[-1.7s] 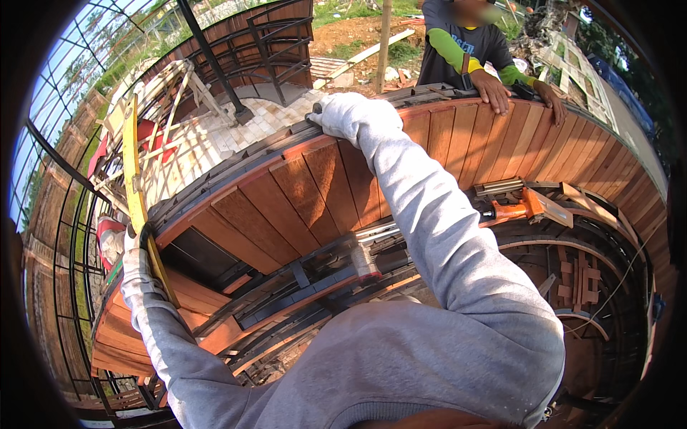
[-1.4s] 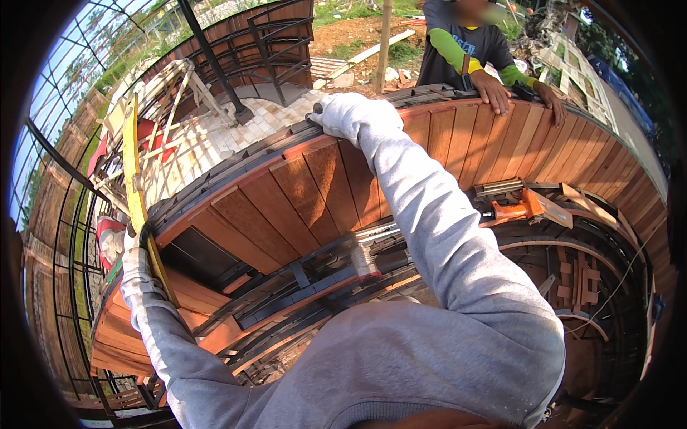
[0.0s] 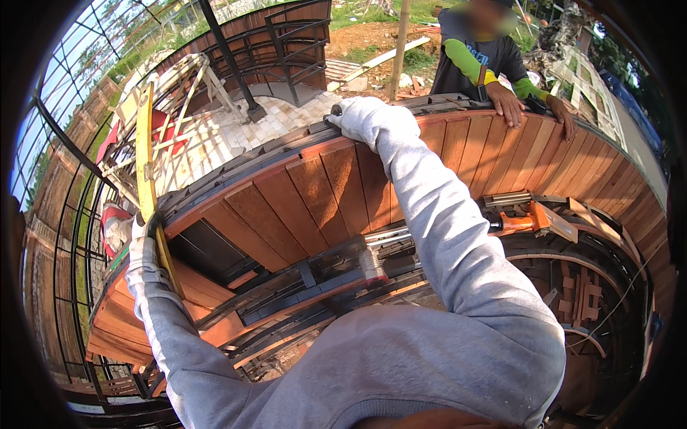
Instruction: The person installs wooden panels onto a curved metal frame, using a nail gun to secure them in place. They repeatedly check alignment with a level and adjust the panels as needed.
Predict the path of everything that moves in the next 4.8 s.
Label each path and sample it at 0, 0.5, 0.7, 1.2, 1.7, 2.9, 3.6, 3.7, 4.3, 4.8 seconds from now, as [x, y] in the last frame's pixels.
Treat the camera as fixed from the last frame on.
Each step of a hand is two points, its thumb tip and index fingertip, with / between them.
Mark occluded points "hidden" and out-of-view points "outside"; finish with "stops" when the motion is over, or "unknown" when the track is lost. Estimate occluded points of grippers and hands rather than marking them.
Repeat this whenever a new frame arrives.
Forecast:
yellow spirit level: [147, 199] [140, 203] [129, 225] [266, 334] [272, 344] [279, 331] [272, 323] [272, 321] [278, 341] [268, 343]
left hand: [156, 214]/[153, 212] [155, 208]/[141, 204] [149, 230]/[127, 226] [306, 355]/[288, 345] [293, 363]/[273, 343] [282, 349]/[280, 322] [268, 345]/[263, 321] [268, 345]/[262, 321] [274, 363]/[268, 334] unknown
right hand: [328, 119]/[338, 118] [337, 112]/[345, 106] [340, 109]/[347, 102] [353, 99]/[354, 94] [356, 99]/[358, 94] [337, 160]/[345, 121] [321, 169]/[335, 119] [323, 170]/[339, 120] [323, 170]/[334, 125] [325, 168]/[332, 126]

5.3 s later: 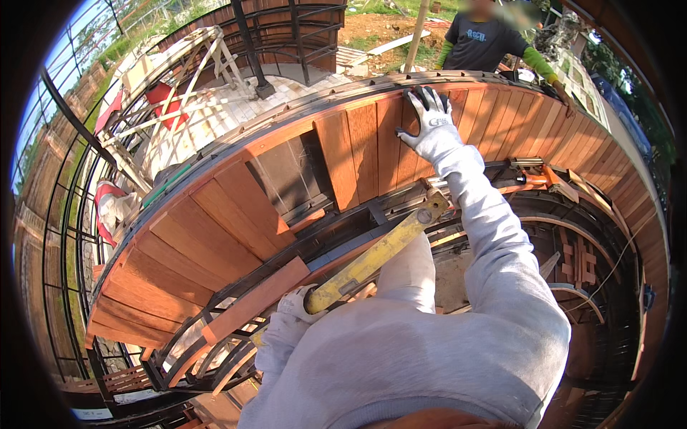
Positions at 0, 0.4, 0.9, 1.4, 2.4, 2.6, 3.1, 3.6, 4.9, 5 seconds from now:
yellow spirit level: [350, 277] [344, 286] [342, 300] [258, 301] [253, 302] [254, 304] [292, 283] stops
short reddish wooden plank: [338, 161] [338, 161] [338, 161] [338, 161] [338, 161] [338, 161] [338, 161] [338, 161] [316, 167] [314, 168]
left hand: [326, 313]/[317, 286] [331, 306]/[329, 278] [315, 324]/[309, 298] [243, 323]/[229, 302] [256, 312]/[241, 290] [257, 313]/[242, 291] [239, 231]/[227, 205] [252, 183]/[243, 160] [313, 176]/[310, 169] [314, 181]/[309, 174]
right hand: [402, 135]/[410, 94] [363, 295]/[351, 260] [398, 288]/[383, 261] [305, 281]/[287, 258] [303, 294]/[281, 268] [320, 291]/[299, 261] [370, 258]/[369, 229] stops

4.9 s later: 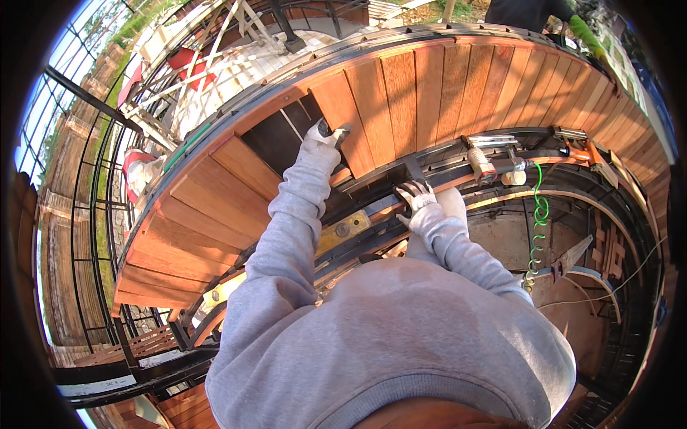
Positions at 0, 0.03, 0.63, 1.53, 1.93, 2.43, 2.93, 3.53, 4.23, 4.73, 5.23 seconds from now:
short reddish wooden plank: [345, 120] [342, 121] [340, 122] [344, 123] [350, 134] [398, 191] [418, 206] [378, 204] [382, 182] [369, 198] [366, 200]
left hand: [342, 130]/[338, 122] [342, 135]/[337, 127] [342, 146]/[339, 135] [314, 102]/[308, 78] [330, 126]/[323, 104] [408, 230]/[412, 205] [376, 216]/[374, 200] [357, 183]/[359, 167] [357, 178]/[357, 165] [283, 174]/[299, 156] [295, 162]/[323, 145]
right hand: [400, 217]/[398, 188] [399, 217]/[398, 188] [398, 218]/[397, 188] [395, 217]/[395, 189] [394, 206]/[394, 184] [412, 196]/[405, 178] [446, 216]/[427, 199] [438, 193]/[412, 193] [424, 189]/[402, 196] [420, 201]/[404, 205] [422, 208]/[410, 210]

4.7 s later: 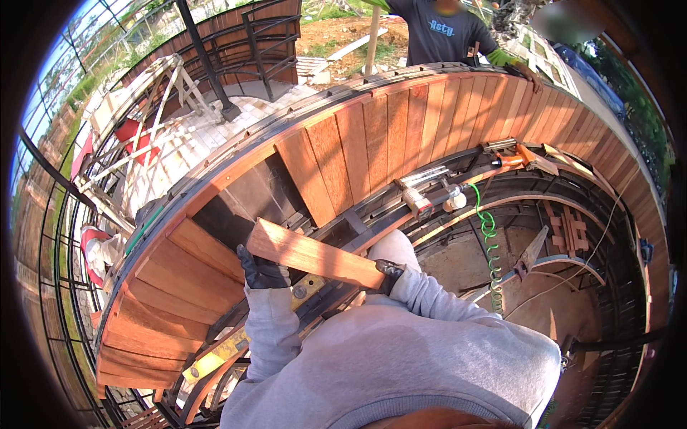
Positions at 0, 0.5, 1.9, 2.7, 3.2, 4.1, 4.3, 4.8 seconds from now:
short reddish wooden plank: [319, 257] [316, 260] [382, 261] [254, 206] [277, 195] stops
left hand: [236, 248]/[248, 228] [245, 236]/[267, 216] [358, 296]/[361, 268] [273, 220]/[268, 211] [284, 204]/[285, 195] [304, 231]/[295, 223] stops
right hand: [368, 249]/[354, 256] [371, 255]/[360, 260] [408, 245]/[399, 213] [352, 227]/[354, 216] [352, 222]/[361, 205] stops

